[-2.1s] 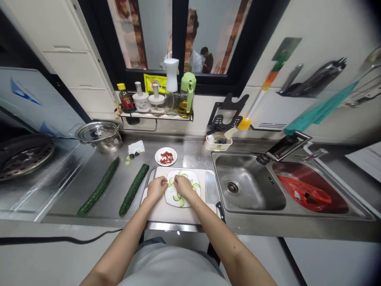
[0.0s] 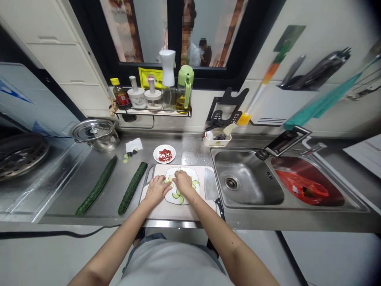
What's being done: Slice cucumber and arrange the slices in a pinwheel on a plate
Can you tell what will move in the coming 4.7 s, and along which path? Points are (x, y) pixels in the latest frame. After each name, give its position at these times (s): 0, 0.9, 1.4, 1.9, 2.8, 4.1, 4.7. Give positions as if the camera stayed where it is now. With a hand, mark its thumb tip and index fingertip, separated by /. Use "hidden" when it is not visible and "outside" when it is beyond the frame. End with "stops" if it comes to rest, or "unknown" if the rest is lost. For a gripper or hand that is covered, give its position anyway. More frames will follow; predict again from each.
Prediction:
left hand: (171, 187)/(171, 183) (171, 187)/(171, 183) (164, 185)/(170, 182) (166, 184)/(171, 183) (160, 194)/(160, 189) stops
right hand: (174, 178)/(176, 177) (177, 178)/(178, 177) (188, 175)/(187, 175) (194, 176)/(193, 176) (195, 165)/(193, 165) (165, 155)/(165, 153) (166, 153)/(164, 154)

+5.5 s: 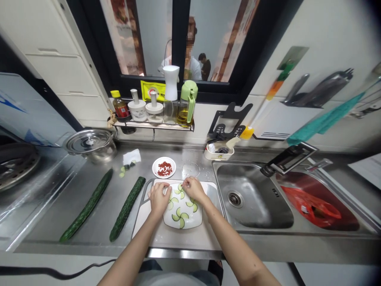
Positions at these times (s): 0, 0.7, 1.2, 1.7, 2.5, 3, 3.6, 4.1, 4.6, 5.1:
left hand: (169, 187)/(169, 187) (178, 188)/(176, 188) (179, 188)/(177, 188) (179, 188)/(177, 188) (179, 188)/(177, 188) (173, 186)/(171, 185) (157, 179)/(156, 178) (162, 170)/(162, 171) (163, 172)/(163, 172) (170, 169)/(167, 170)
right hand: (184, 185)/(184, 186) (183, 189)/(184, 191) (183, 189)/(184, 191) (184, 189)/(185, 190) (184, 189)/(184, 190) (191, 186)/(190, 187) (192, 208)/(190, 213) (198, 209)/(194, 213) stops

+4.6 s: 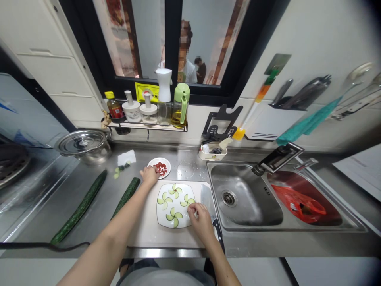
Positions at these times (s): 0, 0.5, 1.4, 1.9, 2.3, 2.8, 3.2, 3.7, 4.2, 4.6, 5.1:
small red chili piece: (157, 168) (161, 170) (180, 193) (183, 196) (181, 197) (184, 200) (186, 201) stops
left hand: (158, 173)/(157, 172) (164, 169)/(162, 170) (181, 194)/(179, 192) (182, 197)/(180, 194) (181, 198)/(180, 195) (181, 199)/(182, 199) stops
right hand: (191, 208)/(189, 211) (190, 207)/(187, 209) (184, 193)/(182, 195) (186, 195)/(185, 198) (190, 196)/(189, 198) (188, 200)/(188, 202) (188, 200)/(188, 202) (189, 201)/(189, 200) (190, 200)/(190, 200) (189, 200)/(189, 200) (192, 198)/(191, 198)

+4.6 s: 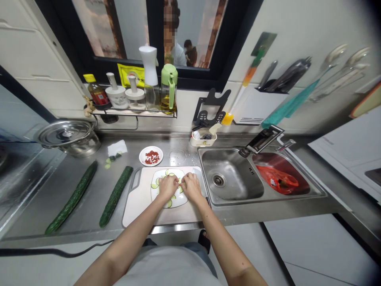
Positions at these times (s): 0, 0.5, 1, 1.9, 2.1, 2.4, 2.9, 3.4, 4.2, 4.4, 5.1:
small red chili piece: hidden hidden hidden hidden hidden hidden (152, 157) (149, 157) (156, 161) (161, 170) (165, 177)
left hand: (177, 183)/(177, 182) (176, 182)/(177, 181) (160, 172)/(160, 172) (155, 160)/(155, 160) (156, 160)/(155, 161) (156, 159)/(155, 160) (153, 156)/(154, 158) (152, 156)/(150, 156) (158, 161)/(158, 159) (162, 168)/(161, 163) (165, 176)/(164, 172)
right hand: (182, 183)/(183, 183) (185, 180)/(184, 180) (185, 184)/(184, 186) (186, 187)/(185, 188) (187, 187)/(185, 188) (186, 187)/(185, 188) (186, 186)/(184, 188) (179, 184)/(178, 186) (174, 176)/(173, 177) (170, 172)/(168, 173) (168, 179)/(166, 181)

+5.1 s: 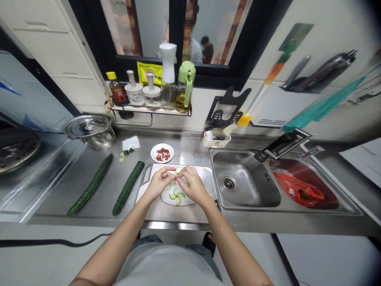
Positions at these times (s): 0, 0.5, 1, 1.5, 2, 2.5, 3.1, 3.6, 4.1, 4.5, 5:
small red chili piece: (176, 176) (172, 189) (176, 195) stops
small red chili piece: hidden hidden hidden hidden hidden hidden hidden hidden hidden (161, 151) (166, 159)
left hand: (176, 175)/(176, 170) (170, 189)/(171, 185) (174, 194)/(175, 193) (175, 193)/(175, 194) (174, 194)/(175, 193) (175, 192)/(176, 193) (160, 163)/(160, 162) (161, 152)/(160, 153) (161, 150)/(161, 153) (162, 150)/(161, 151) (165, 157)/(166, 158)
right hand: (179, 178)/(177, 180) (180, 190)/(180, 192) (179, 194)/(179, 196) (178, 194)/(178, 196) (180, 192)/(180, 193) (180, 193)/(180, 195) (185, 188)/(184, 191) (191, 190)/(191, 194) (200, 197)/(197, 197) (197, 191)/(194, 192) (183, 174)/(180, 174)

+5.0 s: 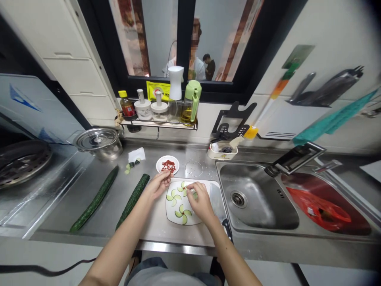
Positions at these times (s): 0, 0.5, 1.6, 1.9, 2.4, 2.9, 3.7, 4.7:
small red chili piece: (171, 173) (178, 188) (172, 196) stops
left hand: (171, 172)/(172, 172) (176, 188)/(177, 190) (169, 195)/(169, 194) (171, 195)/(170, 194) (171, 196)/(170, 194) (171, 195)/(170, 194) (168, 195)/(168, 194) (174, 216)/(182, 215)
right hand: (190, 190)/(187, 191) (179, 185)/(179, 187) (174, 196)/(175, 197) (175, 196)/(175, 197) (175, 196)/(175, 196) (177, 199)/(175, 199) (182, 197)/(179, 196) (185, 214)/(183, 215)

